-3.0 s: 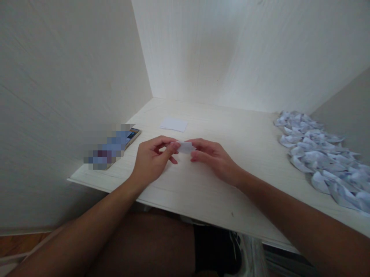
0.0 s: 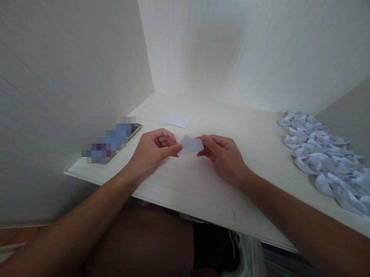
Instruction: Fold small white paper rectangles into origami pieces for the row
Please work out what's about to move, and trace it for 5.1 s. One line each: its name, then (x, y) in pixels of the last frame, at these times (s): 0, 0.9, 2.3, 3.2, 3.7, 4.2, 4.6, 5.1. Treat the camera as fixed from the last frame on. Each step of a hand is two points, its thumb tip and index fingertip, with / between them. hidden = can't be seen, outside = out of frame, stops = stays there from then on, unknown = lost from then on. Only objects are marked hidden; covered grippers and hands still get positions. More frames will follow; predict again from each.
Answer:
left hand: (183, 146)/(175, 145) (186, 149)/(182, 149) (181, 151)/(187, 149) (185, 145)/(184, 147) (184, 144)/(181, 143) (187, 141)/(179, 136) (192, 144)/(185, 138) (192, 148)/(186, 139)
right hand: (199, 136)/(195, 141) (195, 147)/(197, 154) (195, 144)/(203, 144) (193, 147)/(195, 146) (193, 144)/(199, 145) (193, 144)/(201, 137) (192, 145)/(198, 140) (190, 149)/(195, 142)

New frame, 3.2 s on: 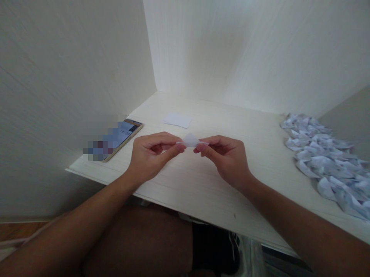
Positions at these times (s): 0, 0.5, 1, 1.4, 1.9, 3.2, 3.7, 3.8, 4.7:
small white folded origami paper: (190, 141) (192, 139) (194, 139) (193, 140) (194, 143) (195, 134) (195, 135) (197, 137) (198, 143)
left hand: (186, 145)/(185, 146) (186, 143)/(183, 142) (189, 141)/(181, 136) (193, 144)/(186, 138) (193, 148)/(188, 139) (194, 137)/(178, 128) (196, 138)/(186, 128) (198, 142)/(191, 130) (194, 141)/(194, 138)
right hand: (195, 146)/(197, 146) (195, 143)/(200, 145) (194, 144)/(202, 137) (193, 145)/(199, 140) (191, 148)/(197, 142) (203, 139)/(208, 137) (200, 144)/(203, 138) (201, 146)/(203, 140) (197, 149)/(199, 154)

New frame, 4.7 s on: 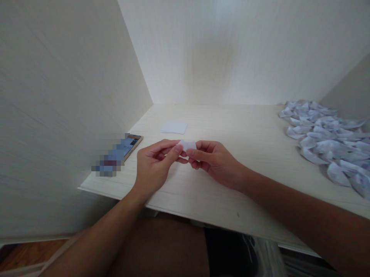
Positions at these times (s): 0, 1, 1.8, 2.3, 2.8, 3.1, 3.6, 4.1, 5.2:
small white folded origami paper: (187, 147) (193, 150) (193, 148) (189, 145) (185, 141) (186, 139) (190, 134) (192, 131) (194, 140)
left hand: (183, 145)/(184, 143) (185, 152)/(185, 147) (183, 149)/(176, 147) (184, 147)/(178, 140) (180, 142)/(175, 139) (182, 140)/(175, 139) (186, 136)/(183, 139) (188, 132)/(185, 134) (190, 140)/(190, 144)
right hand: (185, 152)/(191, 157) (183, 157)/(185, 161) (184, 156)/(190, 164) (184, 149)/(186, 156) (187, 146)/(194, 138) (189, 142)/(198, 136) (196, 135)/(203, 137) (198, 134)/(203, 131) (191, 142)/(193, 149)

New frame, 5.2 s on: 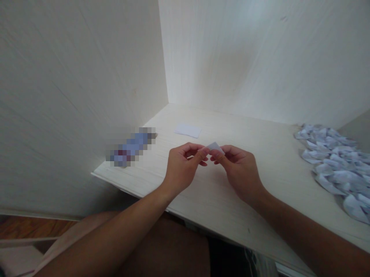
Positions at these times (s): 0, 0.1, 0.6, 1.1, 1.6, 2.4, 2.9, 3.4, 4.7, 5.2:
small white folded origami paper: (214, 148) (214, 150) (210, 152) (206, 154) (206, 153) (205, 151) (204, 150) (206, 149) (214, 145) (220, 142)
left hand: (211, 147)/(208, 151) (211, 148)/(209, 153) (208, 152)/(206, 160) (205, 152)/(201, 162) (204, 152)/(201, 160) (205, 151)/(203, 149) (205, 153)/(201, 143) (207, 150)/(202, 144) (216, 150)/(209, 141) (221, 147)/(213, 139)
right hand: (211, 149)/(211, 156) (209, 150)/(210, 158) (204, 153)/(208, 166) (203, 155)/(204, 167) (205, 156)/(206, 168) (205, 151)/(209, 164) (208, 150)/(205, 153) (207, 153)/(206, 144) (213, 150)/(213, 138) (220, 146)/(219, 134)

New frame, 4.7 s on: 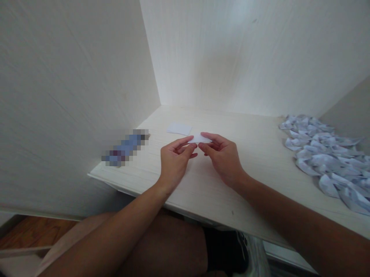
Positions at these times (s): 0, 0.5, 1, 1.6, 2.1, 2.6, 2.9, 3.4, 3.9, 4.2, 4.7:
small white folded origami paper: (199, 139) (204, 136) (217, 136) (217, 134) (215, 133) (209, 137) (202, 140) (193, 143) (198, 137) (202, 138) (202, 136)
left hand: (199, 142)/(194, 136) (204, 140)/(198, 134) (211, 142)/(211, 135) (214, 141)/(216, 135) (212, 140)/(214, 133) (209, 139)/(204, 138) (207, 142)/(196, 129) (198, 140)/(195, 139) (199, 147)/(195, 130) (197, 146)/(203, 127) (195, 139)/(202, 135)
right hand: (198, 144)/(199, 133) (204, 140)/(203, 128) (218, 136)/(216, 130) (218, 133)/(213, 127) (219, 134)/(211, 125) (204, 133)/(206, 135) (200, 139)/(205, 140) (196, 142)/(199, 144) (201, 138)/(200, 140) (202, 138)/(199, 136) (200, 138)/(199, 141)

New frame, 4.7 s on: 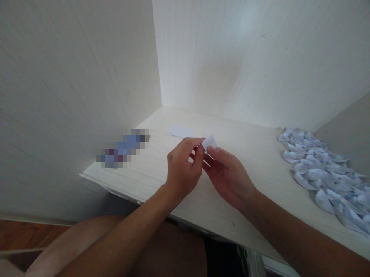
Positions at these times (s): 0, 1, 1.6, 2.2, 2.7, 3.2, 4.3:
small white folded origami paper: (209, 143) (210, 149) (206, 147) (205, 147) (205, 155) (203, 156) (199, 151)
left hand: (200, 146)/(208, 142) (209, 145)/(212, 146) (201, 145)/(205, 150) (198, 149)/(200, 154) (201, 153)/(202, 156) (205, 157)/(206, 154) (207, 152)/(198, 145)
right hand: (207, 146)/(205, 148) (201, 152)/(199, 155) (200, 151)/(201, 158) (201, 150)/(203, 159) (202, 157)/(199, 163) (201, 158)/(198, 162) (200, 151)/(205, 149)

